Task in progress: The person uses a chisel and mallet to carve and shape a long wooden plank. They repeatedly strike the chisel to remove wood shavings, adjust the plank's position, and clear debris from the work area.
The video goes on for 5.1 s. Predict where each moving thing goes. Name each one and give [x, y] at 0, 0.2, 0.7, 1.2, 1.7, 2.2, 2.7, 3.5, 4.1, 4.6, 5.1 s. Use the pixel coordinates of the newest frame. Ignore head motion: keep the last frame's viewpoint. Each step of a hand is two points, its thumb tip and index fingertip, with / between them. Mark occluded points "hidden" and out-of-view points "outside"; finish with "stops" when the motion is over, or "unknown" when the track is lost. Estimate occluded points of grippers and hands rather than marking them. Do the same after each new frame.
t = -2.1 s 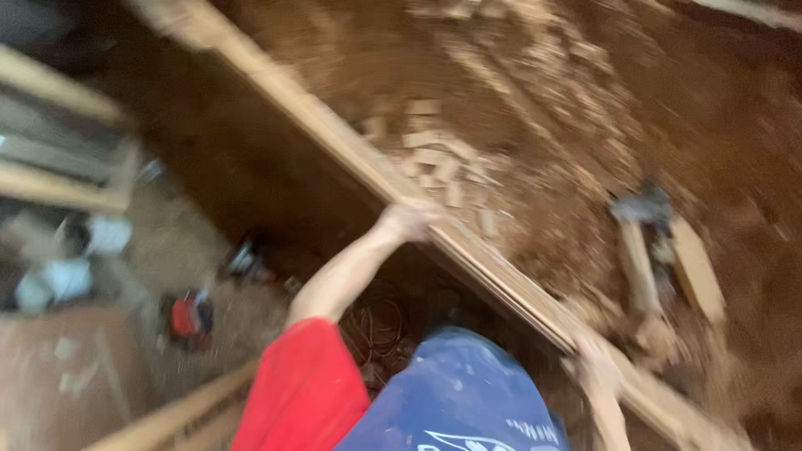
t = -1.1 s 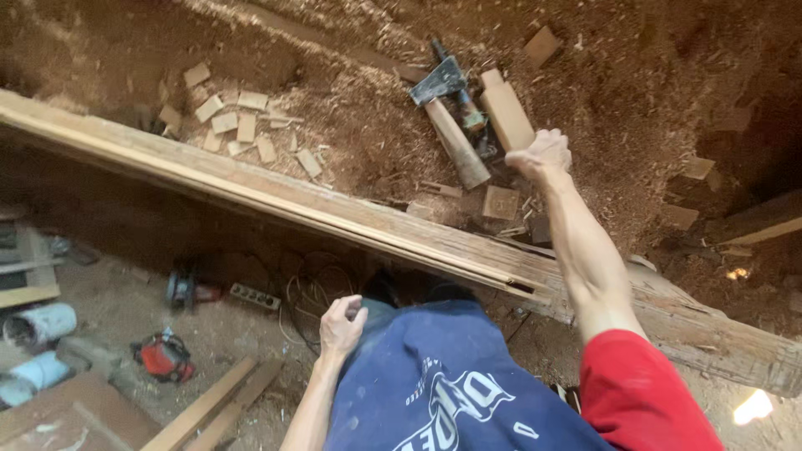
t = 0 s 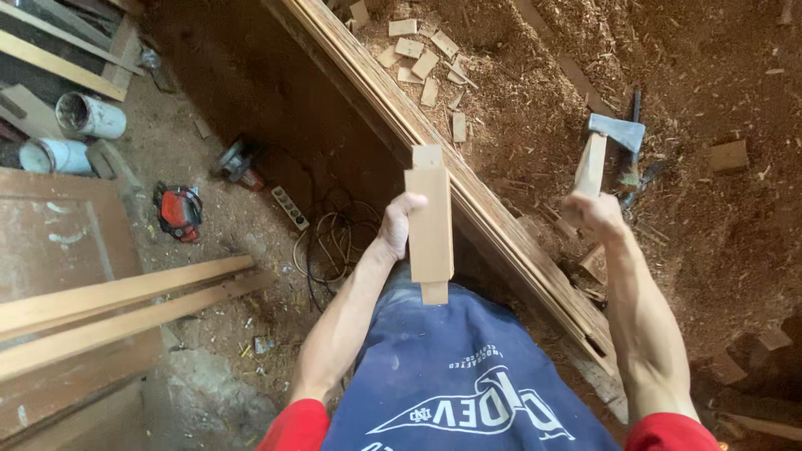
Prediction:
long grooved wooden plank: [432, 169] [432, 169] [432, 169] [432, 169] [432, 169] [432, 169] [432, 169] [432, 169] [432, 169] [465, 136] [463, 141]
short wooden block with tenons: [430, 224] [439, 242] [523, 280] [645, 381] [761, 403] [797, 432] [786, 439] [763, 432] [726, 411] [698, 398] [701, 410]
hatchet with wooden handle: [601, 157] [626, 157] [690, 410] outside outside outside outside outside outside outside [692, 447]
left hand: [421, 195]/[441, 195] [432, 226]/[449, 207] [519, 290]/[514, 234] [621, 348]/[639, 342] [753, 394]/[748, 362] [770, 422]/outside [745, 427]/[784, 422] [714, 416]/[757, 415] [684, 394]/[709, 387] [652, 373]/[670, 358] [658, 384]/[675, 369]
right hand: [570, 201]/[573, 210] [624, 206]/[606, 193] [658, 379]/[674, 384] outside outside outside outside outside outside outside [685, 449]/[701, 449]

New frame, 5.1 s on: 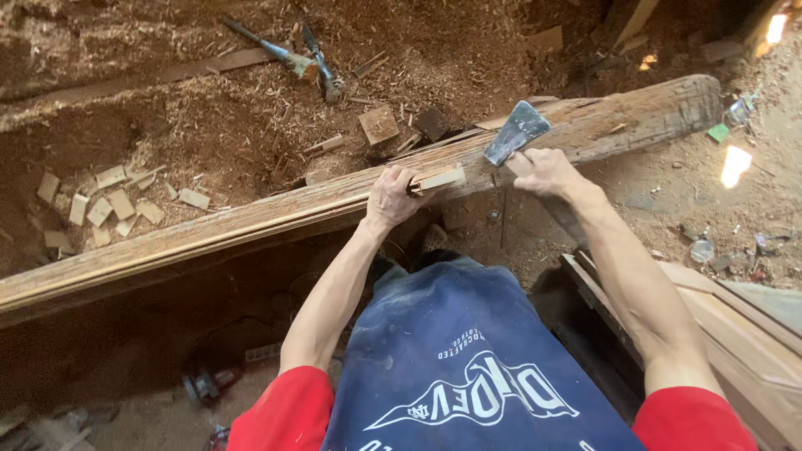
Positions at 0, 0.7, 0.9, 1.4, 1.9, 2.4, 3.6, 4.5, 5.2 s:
long grooved wooden plank: [182, 254] [204, 259] [203, 251] [206, 234] [206, 233] [199, 236] [226, 251] [229, 260] [200, 255]
short wooden block with tenons: [437, 182] [451, 206] [438, 193] [426, 189] [432, 184] [514, 194] [577, 243] stops
hatchet with wooden handle: [533, 165] [552, 171] stops
left hand: [430, 192]/[418, 174] [408, 221]/[394, 191] [397, 216]/[390, 208] [391, 209]/[391, 204] [392, 212]/[390, 207] [390, 212]/[388, 204] [441, 189]/[434, 191] [432, 194]/[438, 186] [405, 172]/[408, 171]
right hand: [517, 182]/[529, 163] [483, 216]/[492, 166] [451, 195]/[448, 179] [453, 196]/[454, 205] [458, 178]/[454, 191] [566, 178]/[559, 188] [673, 232]/[649, 240] [678, 235]/[663, 254] [672, 234]/[659, 249]

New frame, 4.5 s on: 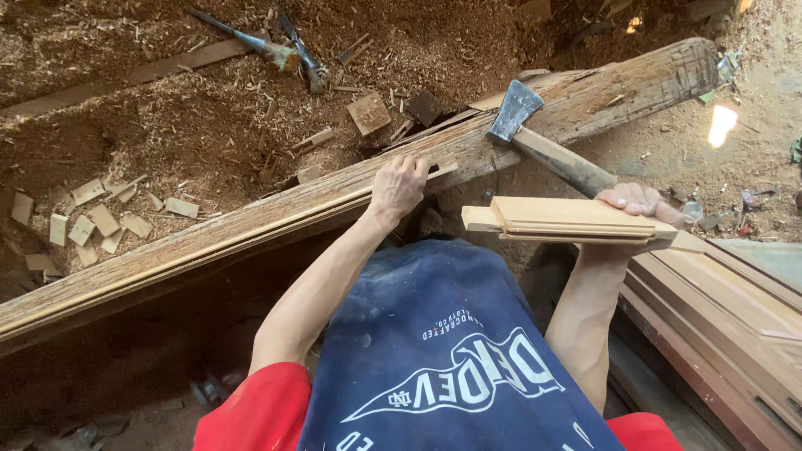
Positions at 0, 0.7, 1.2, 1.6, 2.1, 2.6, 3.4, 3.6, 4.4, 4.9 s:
long grooved wooden plank: [194, 259] outside stops
short wooden block with tenons: [573, 220] [567, 218] [492, 213] [317, 256] [120, 395] outside outside outside outside outside
hatchet with wooden handle: [545, 143] [545, 143] [545, 143] [545, 143] [495, 128] [344, 174] [127, 240] [78, 249] outside outside
left hand: [412, 172]/[418, 163] [382, 150]/[385, 148] [408, 223]/[409, 192] [305, 266]/[300, 258] [172, 345]/[178, 328] [131, 389]/[152, 370] outside/[21, 361] outside outside outside
right hand: [667, 202]/[651, 223] [661, 202]/[647, 218] [587, 179]/[566, 176] [417, 187]/[409, 193] [461, 163]/[479, 127] unknown

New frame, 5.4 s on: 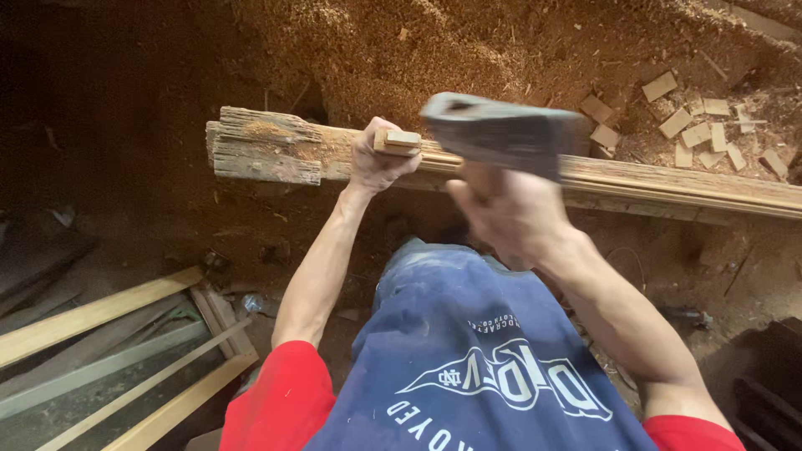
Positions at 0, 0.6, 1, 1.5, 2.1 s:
long grooved wooden plank: [658, 185] [658, 185] [674, 187] [662, 212] [648, 161]
short wooden block with tenons: [397, 143] [396, 159] [429, 172] [429, 172] hidden
hatchet with wooden handle: [501, 169] [449, 175] [500, 156] [499, 208] [572, 24]
left hand: [421, 156]/[403, 137] [426, 158]/[409, 139] [408, 155]/[418, 138] [394, 187]/[409, 158] [361, 128]/[307, 92]
right hand: [463, 191]/[479, 158] [454, 192]/[444, 165] [481, 190]/[491, 170] [475, 228]/[475, 214] [515, 65]/[509, 74]

